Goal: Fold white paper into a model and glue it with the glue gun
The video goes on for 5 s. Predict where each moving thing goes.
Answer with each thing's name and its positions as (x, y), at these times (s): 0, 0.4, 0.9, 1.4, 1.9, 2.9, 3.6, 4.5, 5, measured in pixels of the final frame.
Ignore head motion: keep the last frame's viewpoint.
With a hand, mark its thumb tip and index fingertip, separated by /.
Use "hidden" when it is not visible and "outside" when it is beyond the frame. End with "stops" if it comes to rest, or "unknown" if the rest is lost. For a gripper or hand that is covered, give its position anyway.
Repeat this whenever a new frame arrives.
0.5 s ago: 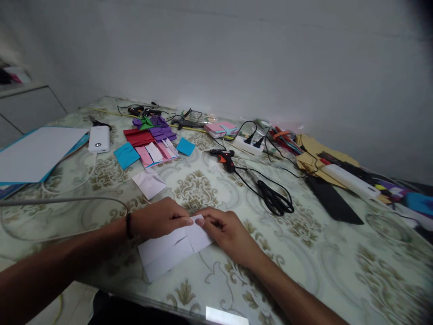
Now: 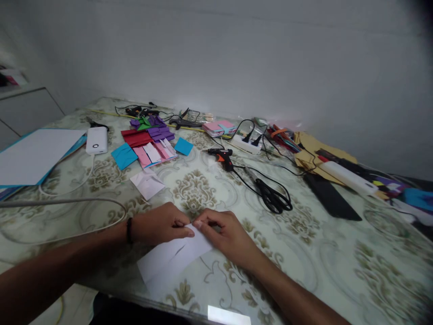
white folded paper sheet: (175, 255) (169, 244) (177, 207) (192, 224) (189, 214) (188, 220) (189, 222) (186, 217) (188, 221)
left hand: (192, 232)/(172, 231) (188, 223)/(169, 226) (183, 188)/(175, 194) (190, 206)/(191, 201) (191, 213)/(190, 207) (193, 215)/(184, 219) (192, 213)/(196, 208) (189, 203)/(191, 201) (191, 206)/(195, 204)
right hand: (195, 221)/(198, 234) (195, 222)/(204, 236) (204, 211)/(200, 201) (191, 239)/(177, 229) (190, 247)/(182, 244) (197, 217)/(201, 215) (204, 210)/(200, 209) (193, 222)/(196, 235) (199, 214)/(201, 227)

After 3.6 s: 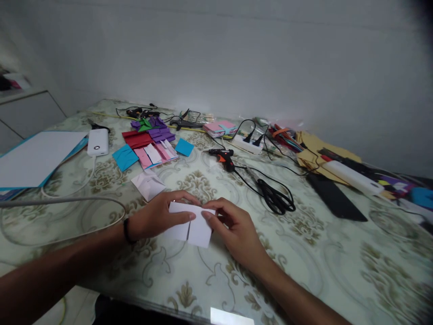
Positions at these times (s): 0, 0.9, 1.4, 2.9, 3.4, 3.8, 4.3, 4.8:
white folded paper sheet: (190, 224) (187, 218) (189, 223) (189, 239) (190, 229) (188, 223) (186, 219) (187, 216)
left hand: (193, 215)/(197, 209) (190, 205)/(192, 202) (192, 208)/(196, 205) (193, 222)/(189, 224) (194, 227)/(186, 227) (193, 222)/(187, 225) (192, 217)/(183, 220) (192, 214)/(188, 217)
right hand: (205, 212)/(201, 210) (194, 224)/(197, 237) (200, 215)/(202, 229) (201, 216)/(218, 234) (197, 220)/(205, 237) (199, 216)/(209, 242) (200, 214)/(211, 240) (200, 213)/(214, 233)

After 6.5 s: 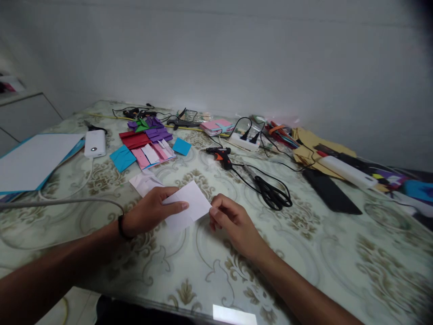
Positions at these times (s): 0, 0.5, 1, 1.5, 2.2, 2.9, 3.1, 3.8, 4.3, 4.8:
white folded paper sheet: (186, 205) (186, 213) (189, 223) (190, 228) (191, 239) (190, 242) (189, 243) (187, 242) (176, 229) (184, 230)
left hand: (190, 205)/(186, 209) (191, 211)/(187, 216) (192, 220)/(190, 221) (193, 227)/(190, 227) (195, 239)/(190, 238) (194, 235)/(184, 239) (195, 228)/(177, 237) (194, 222)/(182, 230) (183, 197)/(175, 212) (190, 208)/(185, 219)
right hand: (209, 207)/(214, 219) (206, 209)/(211, 228) (204, 211)/(214, 230) (202, 216)/(217, 232) (200, 220)/(214, 238) (198, 219)/(215, 236) (198, 220)/(216, 236) (198, 222)/(212, 236) (205, 220)/(215, 238) (199, 215)/(201, 222)

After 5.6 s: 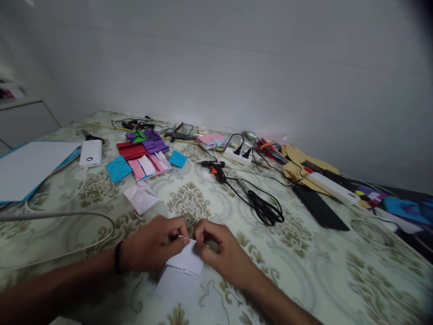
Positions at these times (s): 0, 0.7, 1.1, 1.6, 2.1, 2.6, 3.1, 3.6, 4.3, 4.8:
white folded paper sheet: (181, 268) (180, 255) (191, 262) (180, 263) (181, 266) (196, 244) (183, 259) (182, 254) (179, 256) (176, 255)
left hand: (185, 240)/(182, 247) (180, 234)/(180, 234) (189, 242)/(187, 243) (186, 242)/(187, 243) (183, 244)/(185, 245) (173, 223)/(174, 225) (188, 243)/(187, 249) (188, 234)/(176, 249) (187, 235)/(185, 242) (187, 231)/(185, 243)
right hand: (200, 247)/(203, 248) (204, 238)/(207, 240) (197, 236)/(202, 238) (196, 245)/(198, 248) (197, 246)/(198, 250) (206, 230)/(211, 233) (197, 243)/(198, 244) (197, 242)/(199, 244) (195, 234)/(200, 238) (189, 242)/(200, 247)

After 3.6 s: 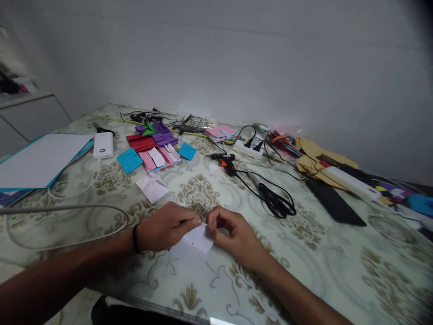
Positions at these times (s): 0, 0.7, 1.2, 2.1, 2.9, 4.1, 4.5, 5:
white folded paper sheet: (195, 239) (192, 241) (189, 241) (193, 212) (191, 220) (192, 222) (192, 222) (192, 231)
left hand: (200, 221)/(189, 235) (199, 222)/(196, 229) (199, 219)/(196, 230) (196, 217)/(193, 191) (198, 223)/(196, 225) (198, 220)/(179, 223) (198, 218)/(195, 217) (198, 225)/(180, 232)
right hand: (209, 229)/(210, 231) (207, 221)/(212, 226) (202, 229)/(212, 234) (208, 215)/(211, 225) (203, 226)/(210, 235) (213, 208)/(214, 216) (212, 212)/(216, 220) (208, 216)/(213, 224)

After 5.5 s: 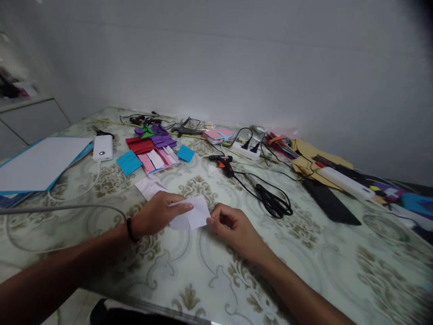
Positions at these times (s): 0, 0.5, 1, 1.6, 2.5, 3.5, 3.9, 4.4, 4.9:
white folded paper sheet: (190, 213) (190, 225) (193, 220) (194, 219) (198, 211) (201, 215) (202, 219) (200, 213) (197, 225)
left hand: (193, 205)/(176, 216) (196, 225)/(190, 230) (196, 218)/(191, 224) (196, 218)/(188, 223) (194, 205)/(184, 214) (198, 225)/(197, 204) (200, 230)/(194, 234) (198, 218)/(192, 227) (198, 221)/(189, 239)
right hand: (206, 217)/(215, 227) (209, 213)/(211, 221) (202, 222)/(210, 233) (200, 224)/(210, 236) (209, 213)/(210, 220) (203, 218)/(207, 228) (197, 229)/(201, 241) (204, 222)/(211, 239) (206, 223)/(214, 245)

